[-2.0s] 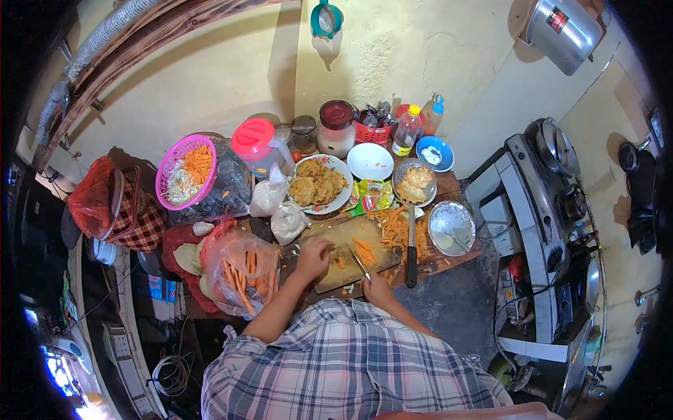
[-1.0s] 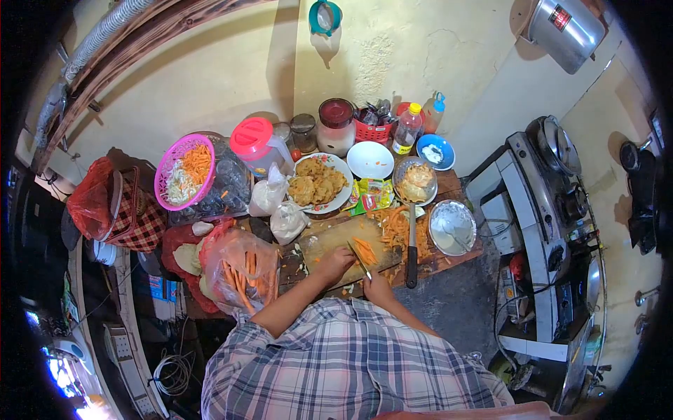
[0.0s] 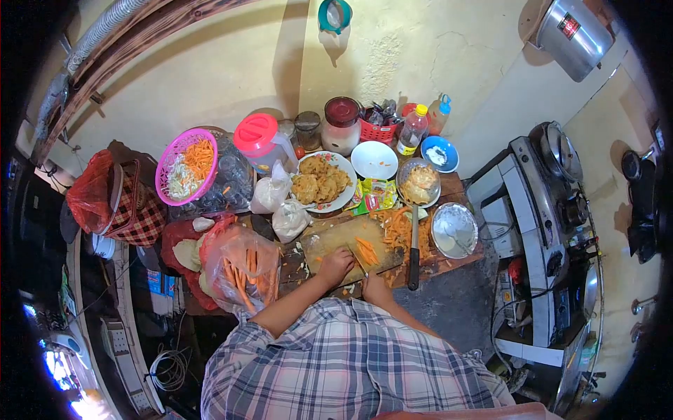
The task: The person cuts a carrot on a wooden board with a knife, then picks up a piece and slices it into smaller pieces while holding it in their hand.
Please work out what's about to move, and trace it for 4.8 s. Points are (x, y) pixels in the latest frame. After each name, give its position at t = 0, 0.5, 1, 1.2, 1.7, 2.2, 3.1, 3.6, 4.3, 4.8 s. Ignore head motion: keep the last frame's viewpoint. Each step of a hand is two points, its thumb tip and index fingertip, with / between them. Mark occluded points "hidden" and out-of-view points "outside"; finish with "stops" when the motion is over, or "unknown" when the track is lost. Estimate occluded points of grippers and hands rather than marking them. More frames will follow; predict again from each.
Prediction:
kitchen knife: (361, 265) (361, 264) (357, 262) (363, 267) (373, 271) (392, 284) (391, 276) (380, 270) (379, 261) (382, 260)
bunch of thin carrot strips: (367, 252) (367, 252) (367, 252) (367, 252) (366, 249) (368, 253) (320, 233) (289, 219) (191, 152) hidden
left hand: (353, 265)/(352, 262) (354, 264)/(352, 262) (353, 263)/(350, 262) (355, 264)/(352, 261) (368, 281)/(377, 266) (365, 274)/(375, 253) (362, 262)/(365, 256) (294, 216)/(297, 213) (192, 154)/(186, 151) (243, 171)/(238, 159)
right hand: (364, 278)/(370, 278) (364, 278)/(370, 277) (361, 275)/(368, 275) (366, 279)/(373, 279) (378, 277)/(383, 276) (398, 302)/(404, 299) (397, 292)/(400, 288) (388, 288)/(394, 284) (388, 275)/(392, 271) (388, 273)/(391, 269)

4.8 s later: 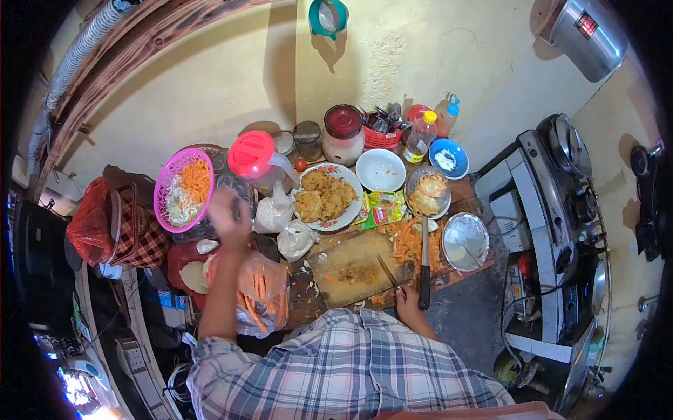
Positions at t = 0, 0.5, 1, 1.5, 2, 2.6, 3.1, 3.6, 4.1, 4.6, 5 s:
kitchen knife: (392, 277) (383, 288) (388, 289) (385, 285) (377, 282) (371, 287) (367, 301) (362, 289) (385, 268) (391, 255) (365, 276)
left hand: (241, 203)/(234, 192) (356, 284)/(357, 271) (370, 288)/(369, 286) (317, 250)/(315, 248) (248, 202)/(241, 184) (327, 283)/(328, 279) (322, 281)/(322, 276) (315, 279)/(314, 272) (298, 298)/(298, 296) (252, 311)/(238, 305) (257, 307)/(248, 300)
right hand: (398, 291)/(401, 285) (391, 301)/(394, 300) (397, 301)/(397, 299) (394, 300)/(395, 298) (387, 295)/(388, 295) (382, 302)/(385, 299) (377, 308)/(383, 305) (368, 295)/(374, 295) (386, 280)/(389, 280) (390, 269)/(393, 266) (367, 294)/(373, 289)

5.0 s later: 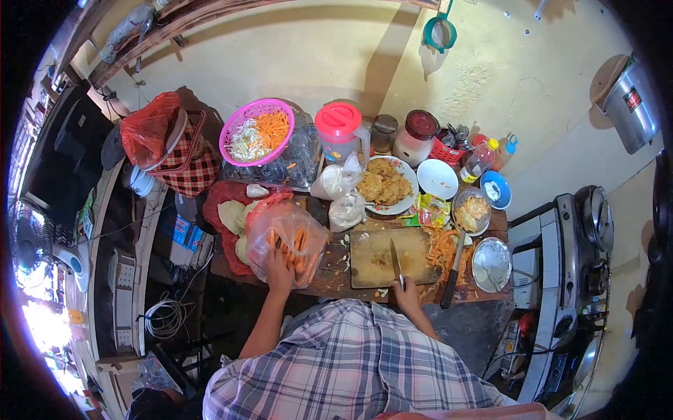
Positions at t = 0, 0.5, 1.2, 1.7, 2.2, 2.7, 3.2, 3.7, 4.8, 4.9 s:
carrot: hidden hidden (281, 255) (290, 260) (370, 258) (379, 266) (375, 264) (387, 254) (387, 262) (387, 262)
left hand: (288, 259)/(282, 249) (307, 257)/(297, 253) (289, 266)/(290, 268) (270, 267)/(279, 261) (362, 262)/(360, 261) (373, 271)/(368, 266) (370, 267)/(366, 260) (389, 258)/(386, 252) (385, 267)/(382, 265) (386, 267)/(382, 265)

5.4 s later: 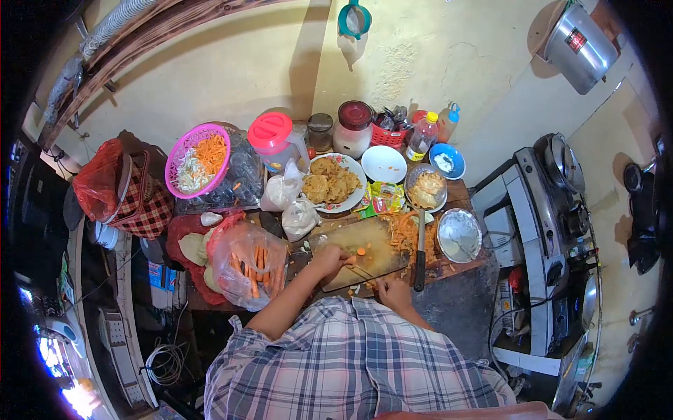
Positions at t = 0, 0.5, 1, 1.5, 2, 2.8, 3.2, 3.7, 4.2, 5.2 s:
kitchen knife: (364, 275) (369, 276) (363, 275) (377, 265) (386, 258) (366, 266) (361, 260) (357, 271) (356, 271) (350, 273)
carrot: (348, 260) (348, 265) (348, 264) (327, 248) (342, 255) (354, 257) (349, 261) (347, 263) (347, 263) (338, 267)
left hand: (349, 261)/(347, 259) (343, 265)/(347, 260) (342, 266)/(346, 262) (328, 252)/(326, 242) (335, 260)/(333, 252) (346, 269)/(342, 265) (346, 271)/(343, 263) (341, 277)/(338, 268) stops
right hand: (378, 280)/(385, 285) (383, 279)/(390, 279) (375, 279)/(385, 283) (378, 274)/(385, 280) (385, 271)/(389, 275) (371, 279)/(377, 281) (367, 275)/(373, 277) (366, 287)/(372, 286) (364, 285)/(370, 284) (359, 287)/(366, 286)

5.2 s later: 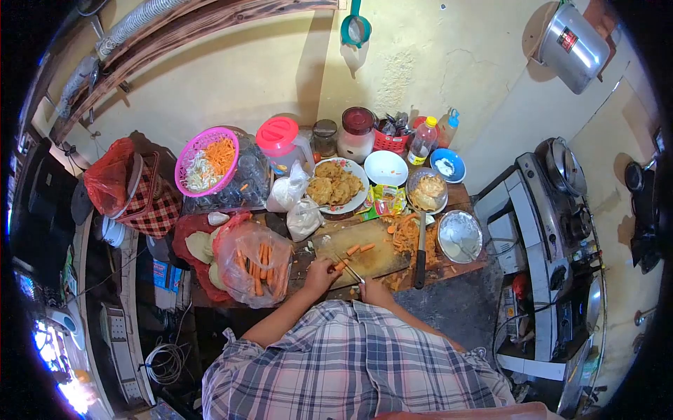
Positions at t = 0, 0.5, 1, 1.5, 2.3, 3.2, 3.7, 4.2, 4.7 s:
kitchen knife: (352, 272) (345, 267) (363, 274) (384, 264) (405, 241) (398, 253) (400, 254) stops
carrot: (341, 266) (340, 266) (325, 253) (343, 244) (375, 228) (385, 233) (386, 234) (388, 237) (394, 242)
left hand: (340, 272)/(335, 265) (340, 273)/(335, 267) (329, 257)/(324, 250) (337, 239)/(337, 232) (375, 230)/(378, 225) (379, 233)/(385, 226) (380, 235)/(386, 227) (382, 237)/(387, 230) (390, 246)/(396, 240)
right hand: (360, 285)/(368, 285) (354, 280)/(359, 280) (369, 291)/(375, 289) (385, 281)/(388, 285) (414, 252)/(402, 268) (427, 245)/(431, 256) (430, 248)/(435, 258) stops

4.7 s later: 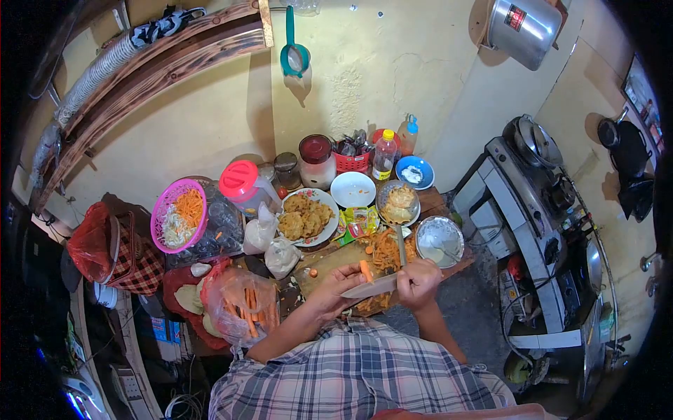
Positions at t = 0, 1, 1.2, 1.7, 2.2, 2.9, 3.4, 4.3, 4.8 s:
kitchen knife: (375, 287) (391, 269) (388, 265) (393, 271) (389, 279) (387, 278) (388, 270) (395, 254) (384, 275)
carrot: (366, 272) (389, 276) (395, 275) (383, 257) (378, 260) (382, 263) (386, 271) (384, 267) (368, 258)
left hand: (362, 277)/(368, 269) (381, 272)/(388, 267) (388, 273)/(393, 267) (375, 261)/(383, 255) (372, 264)/(379, 256) (376, 269)/(380, 259) (376, 273)/(384, 265) (378, 268)/(383, 254) (362, 264)/(369, 254)
right hand: (401, 274)/(409, 281) (416, 261)/(418, 271) (414, 256)/(417, 266) (416, 259)/(420, 268) (414, 264)/(420, 273) (412, 265)/(418, 275) (413, 258)/(419, 269) (419, 250)/(420, 262) (409, 264)/(416, 274)

